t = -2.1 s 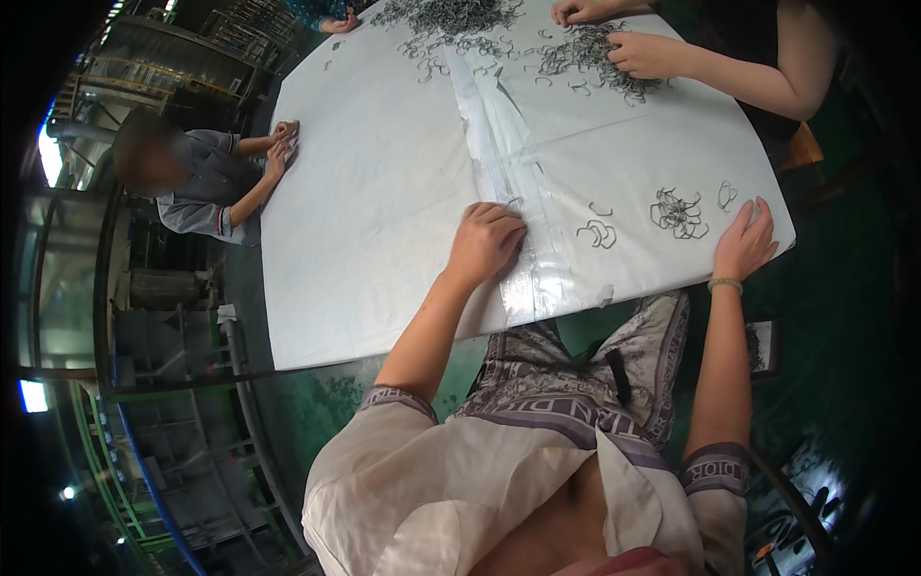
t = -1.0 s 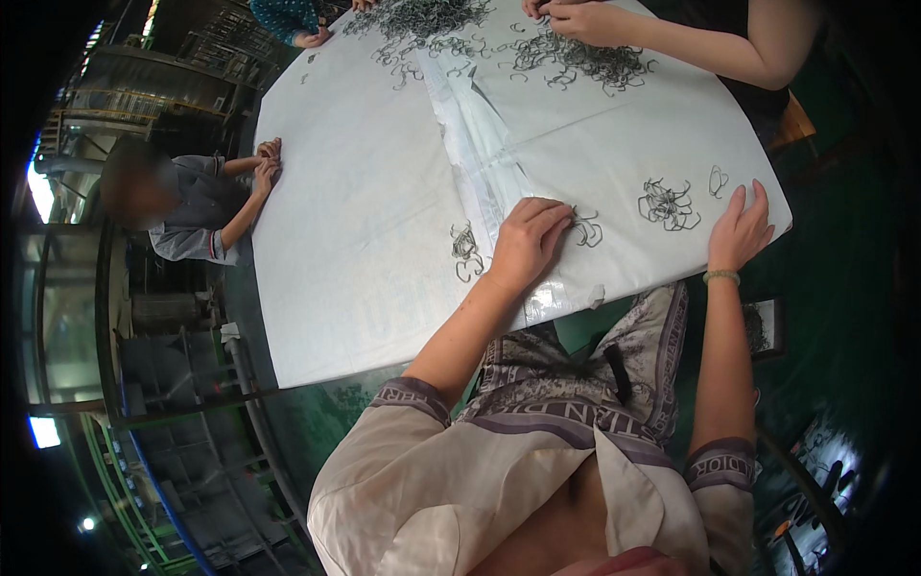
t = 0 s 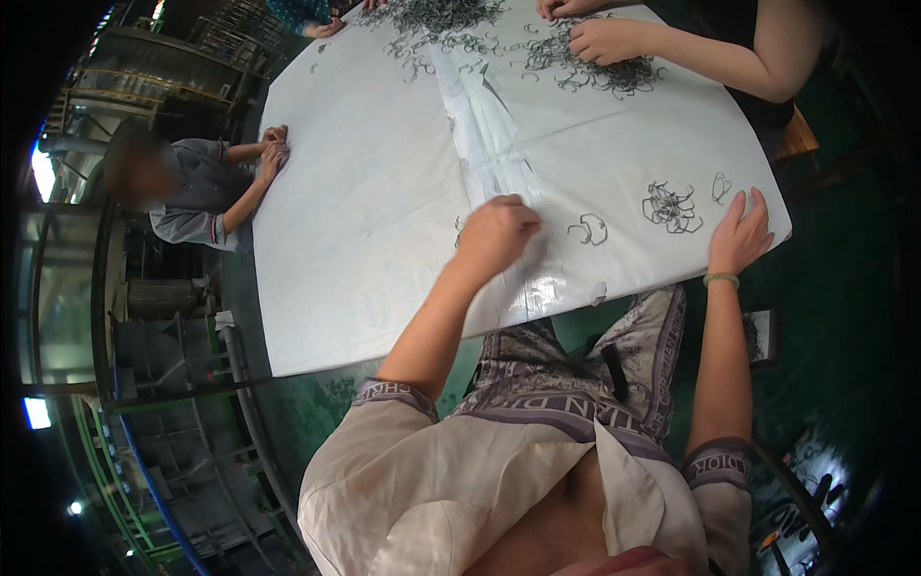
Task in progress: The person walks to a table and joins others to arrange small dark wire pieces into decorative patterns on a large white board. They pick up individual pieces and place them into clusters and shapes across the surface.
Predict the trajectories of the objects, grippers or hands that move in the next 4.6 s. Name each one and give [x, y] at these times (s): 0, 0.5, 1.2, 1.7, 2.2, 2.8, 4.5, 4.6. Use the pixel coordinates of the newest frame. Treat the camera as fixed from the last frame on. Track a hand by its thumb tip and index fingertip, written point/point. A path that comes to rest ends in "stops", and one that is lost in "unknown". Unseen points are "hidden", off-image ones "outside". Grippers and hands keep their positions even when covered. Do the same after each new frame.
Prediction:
small bunch of dark wire pieces: hidden hidden [542, 60] [555, 82] [561, 171] stops
left hand: [532, 228]/[534, 225] [592, 246]/[592, 241] [560, 136]/[564, 125] [545, 96]/[560, 81] [513, 169]/[522, 160] [534, 208]/[541, 203] [525, 186]/[525, 181] [529, 183]/[531, 177]

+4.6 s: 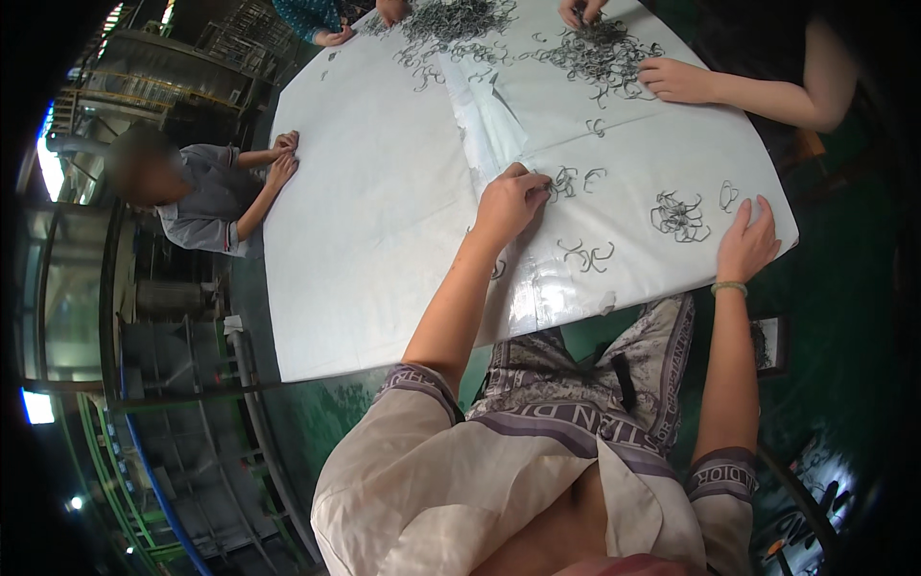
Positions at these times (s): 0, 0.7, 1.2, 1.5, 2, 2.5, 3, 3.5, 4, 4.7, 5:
small bunch of dark wire pieces: [568, 181] [568, 181] [568, 181] [568, 181] [594, 182] [580, 180] [568, 178] stops
left hand: [541, 191]/[543, 186] [542, 227]/[536, 222] [547, 226]/[546, 224] [522, 219]/[511, 218] [586, 178]/[584, 176] [590, 188]/[588, 186] [523, 205]/[516, 198] [590, 135]/[593, 134] [505, 209]/[505, 204] [511, 223]/[506, 218] [566, 180]/[554, 174]

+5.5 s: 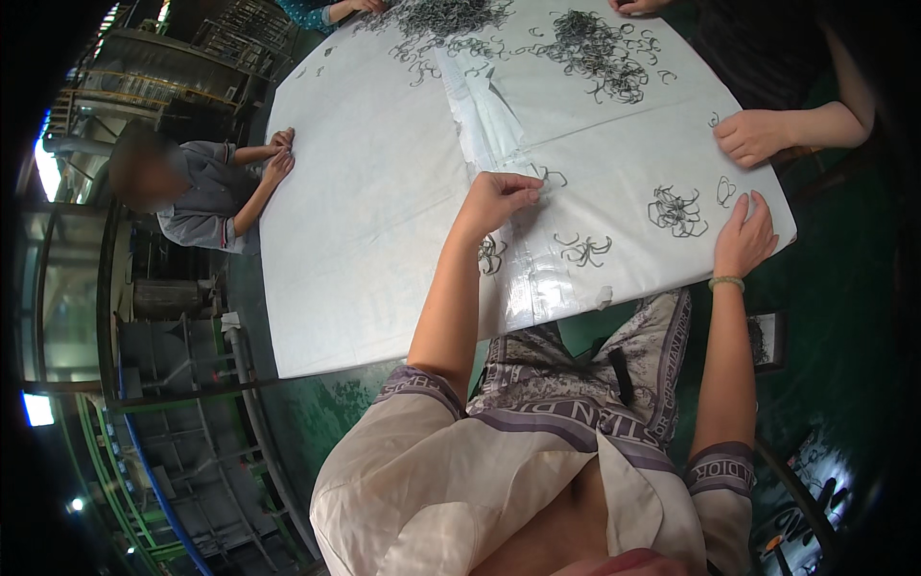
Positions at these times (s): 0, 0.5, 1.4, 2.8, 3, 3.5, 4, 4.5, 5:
cluster of dark wire pieces: [491, 255] [491, 255] [491, 255] [491, 255] [491, 255] [454, 241] [450, 246] stops
left hand: [535, 193]/[537, 186] [533, 188]/[534, 181] [530, 193]/[531, 190] [495, 218]/[493, 212] [576, 237]/[576, 213] [487, 219]/[488, 205] [588, 247]/[590, 241] [614, 273]/[620, 221] [620, 103]/[633, 91]

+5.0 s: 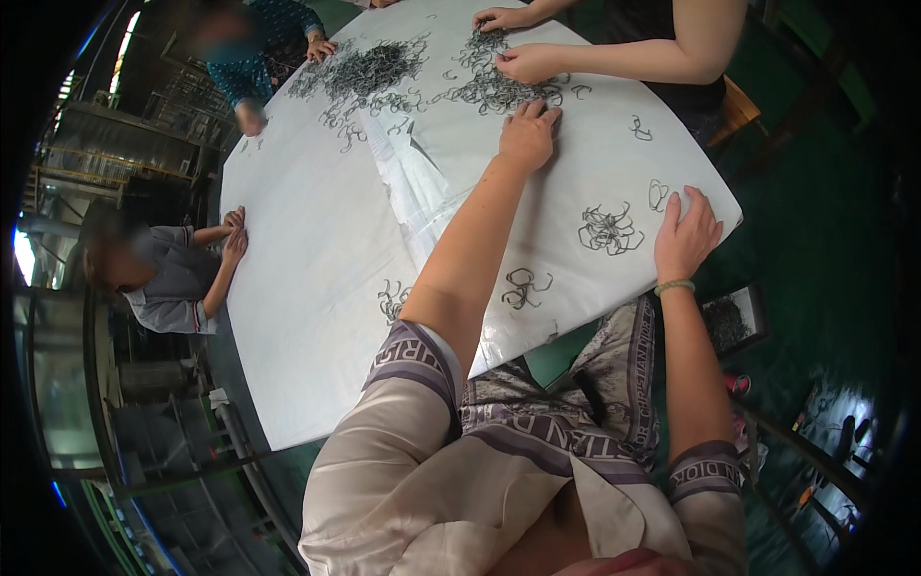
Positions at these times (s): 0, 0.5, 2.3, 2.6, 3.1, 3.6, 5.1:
tangled bunch of dark wire pieces: [535, 109] [502, 178] [496, 185] stops
left hand: [543, 129]/[554, 114] [480, 171]/[487, 167] [466, 248]/[476, 238] [459, 254]/[469, 242] [448, 235]/[456, 217] [460, 243]/[463, 227] [469, 263]/[461, 261]

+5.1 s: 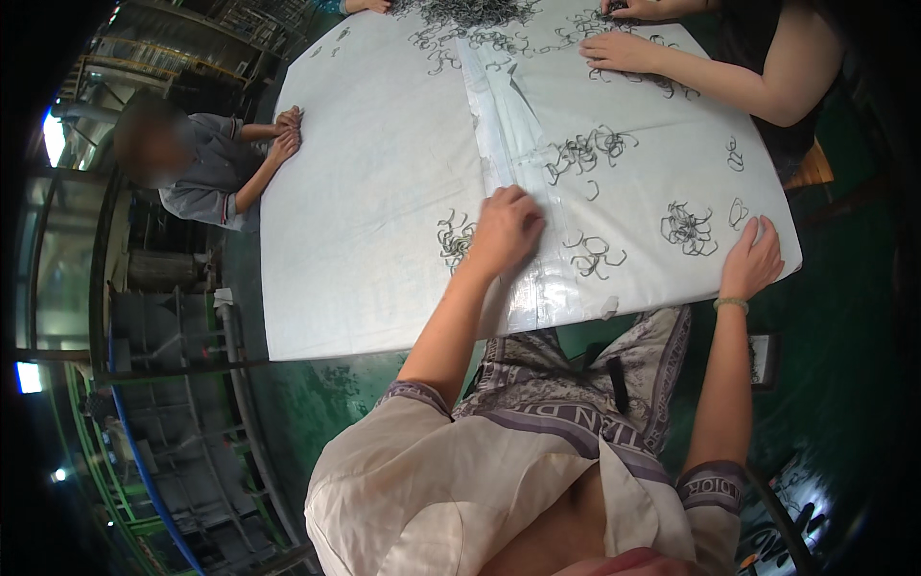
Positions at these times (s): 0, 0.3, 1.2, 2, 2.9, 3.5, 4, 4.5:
left hand: [539, 218]/[533, 213] [550, 193]/[547, 184] [541, 197]/[545, 187] [561, 211]/[562, 192] [545, 172]/[541, 173] [556, 197]/[555, 195] [594, 156]/[604, 152] [595, 154]/[591, 152]

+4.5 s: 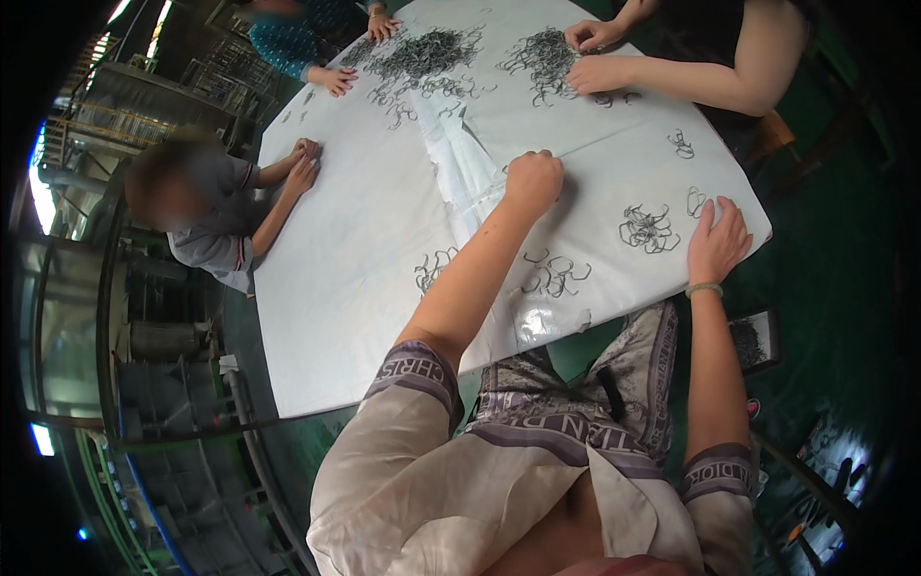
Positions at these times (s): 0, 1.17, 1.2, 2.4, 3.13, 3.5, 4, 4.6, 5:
tangled bunch of dark wire pieces: [535, 173] [507, 205] [506, 205] [491, 198] stops
left hand: [549, 179]/[546, 178] [480, 209]/[494, 200] [477, 204]/[491, 194] [528, 184]/[527, 182] [463, 242]/[459, 231] [504, 233]/[506, 229] [511, 239]/[510, 244] [513, 262]/[513, 258] [524, 269]/[515, 267]

